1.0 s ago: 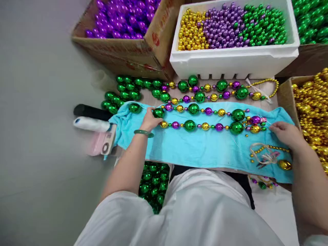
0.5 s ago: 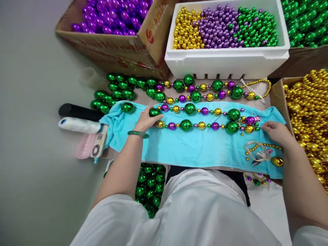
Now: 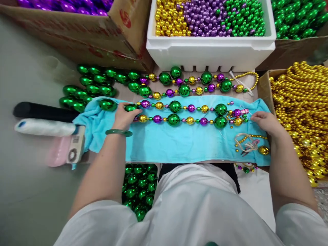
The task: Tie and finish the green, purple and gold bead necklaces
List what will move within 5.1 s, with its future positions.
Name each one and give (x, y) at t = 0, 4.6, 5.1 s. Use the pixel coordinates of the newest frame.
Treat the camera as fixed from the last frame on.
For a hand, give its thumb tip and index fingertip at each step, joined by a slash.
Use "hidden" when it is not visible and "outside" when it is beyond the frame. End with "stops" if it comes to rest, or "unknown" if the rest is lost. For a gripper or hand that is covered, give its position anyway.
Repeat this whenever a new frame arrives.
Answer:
left hand: (142, 112)/(132, 105) (152, 122)/(154, 108) (155, 120)/(155, 108)

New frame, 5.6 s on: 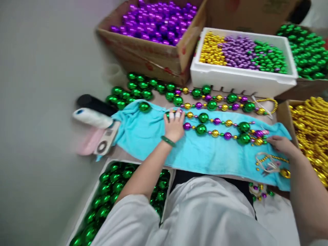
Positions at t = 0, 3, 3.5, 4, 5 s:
green, purple and gold bead necklace: (210, 126) (200, 130) (206, 132) (198, 128) (199, 127)
small pink packet: (263, 133) (263, 133) (263, 133) (263, 133) (271, 132)
left hand: (183, 127)/(185, 112) (243, 161)/(229, 146) (210, 139)/(196, 132) (241, 152)/(243, 146) (270, 122)/(267, 123)

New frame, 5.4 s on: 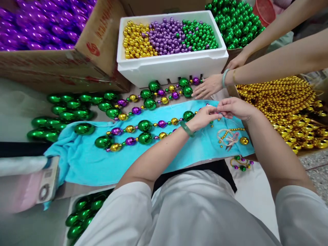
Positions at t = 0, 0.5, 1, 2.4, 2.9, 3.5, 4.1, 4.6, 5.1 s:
long needle with white thread: hidden hidden hidden hidden (263, 110) (235, 104) (292, 97) (251, 121) (234, 131)
left hand: (223, 117)/(225, 112) (210, 119)/(210, 121) (200, 126)/(200, 128) (202, 148)/(200, 150) (208, 143)/(208, 141) (240, 109)/(238, 111) (222, 136)/(219, 135) (213, 128)/(213, 129) (207, 118)/(210, 116)
right hand: (214, 109)/(220, 111) (216, 106)/(223, 107) (223, 114)/(224, 115) (270, 107)/(266, 107) (267, 110)/(271, 107) (237, 98)/(244, 94) (279, 98)/(279, 104) unknown

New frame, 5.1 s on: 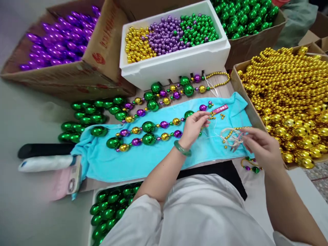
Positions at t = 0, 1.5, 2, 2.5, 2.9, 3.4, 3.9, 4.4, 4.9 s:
long needle with white thread: (237, 131) (221, 127) (232, 121) (232, 122) (228, 122) (222, 126) stops
handful of small gold beads: (211, 115) (211, 115) (213, 117) (214, 118) (211, 112) (202, 107) (203, 108) stops
left hand: (208, 117)/(211, 115) (204, 111)/(203, 106) (213, 119)/(216, 114) (212, 118)/(216, 116) (212, 111)/(212, 108) (199, 108)/(201, 102) (200, 109)/(202, 104) (200, 111)/(202, 105) (202, 111)/(204, 106)
right hand: (244, 138)/(240, 131) (231, 141)/(227, 141) (237, 136)/(234, 135) (237, 135)/(234, 134) (235, 137)/(233, 136) (231, 137)/(229, 138) (232, 134)/(229, 136) (232, 137)/(229, 139) (232, 138)/(229, 140)

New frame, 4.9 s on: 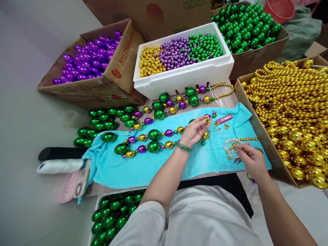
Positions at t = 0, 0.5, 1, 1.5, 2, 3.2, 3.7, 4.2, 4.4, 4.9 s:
long needle with white thread: (227, 138) (226, 136) (223, 142) (223, 139) (221, 136) (224, 138) (224, 138) (231, 135) (234, 134) (240, 133)
handful of small gold beads: (208, 120) (215, 124) (207, 121) (206, 123) (206, 122) (207, 122) (207, 122) (228, 132) (234, 133) (240, 133)
left hand: (206, 122)/(208, 116) (213, 125)/(214, 121) (205, 122)/(206, 117) (207, 123)/(207, 120) (204, 121)/(205, 119) (206, 122)/(206, 114) (206, 122)/(204, 113) (211, 120)/(212, 116) (217, 125)/(220, 124) (218, 125)/(219, 125)
right hand: (237, 150)/(234, 151) (232, 148)/(229, 149) (236, 153)/(233, 155) (237, 153)/(234, 154) (234, 151)/(231, 151) (237, 151)/(234, 151) (236, 151)/(233, 152) (238, 148)/(235, 148) (241, 147)/(238, 146) (246, 145)/(243, 144)

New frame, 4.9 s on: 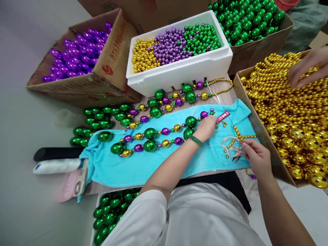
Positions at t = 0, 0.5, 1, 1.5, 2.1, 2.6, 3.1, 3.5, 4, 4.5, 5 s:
long needle with white thread: (237, 132) (238, 134) (225, 138) (225, 137) (224, 137) (224, 137) (234, 131) (243, 129) (244, 128) (230, 134) (225, 134)
handful of small gold beads: (237, 132) (238, 134) (227, 140) (227, 139) (226, 139) (226, 139) (236, 134) (245, 134) (246, 132) (233, 137) (228, 137)
left hand: (215, 122)/(217, 123) (213, 122)/(216, 122) (205, 117)/(207, 113) (206, 120)/(207, 114) (202, 118)/(203, 111) (204, 118)/(204, 110) (218, 127)/(222, 126) (214, 117)/(215, 116) (217, 118)/(218, 121) (207, 107)/(208, 109) (205, 111)/(204, 110)
right hand: (243, 144)/(241, 143) (244, 146)/(241, 145) (236, 151)/(233, 150) (235, 150)/(233, 150) (235, 151)/(233, 150) (235, 150)/(233, 150) (242, 147)/(240, 145) (250, 146)/(248, 144) (251, 145)/(249, 144) (240, 148)/(238, 147) (236, 149)/(233, 148)

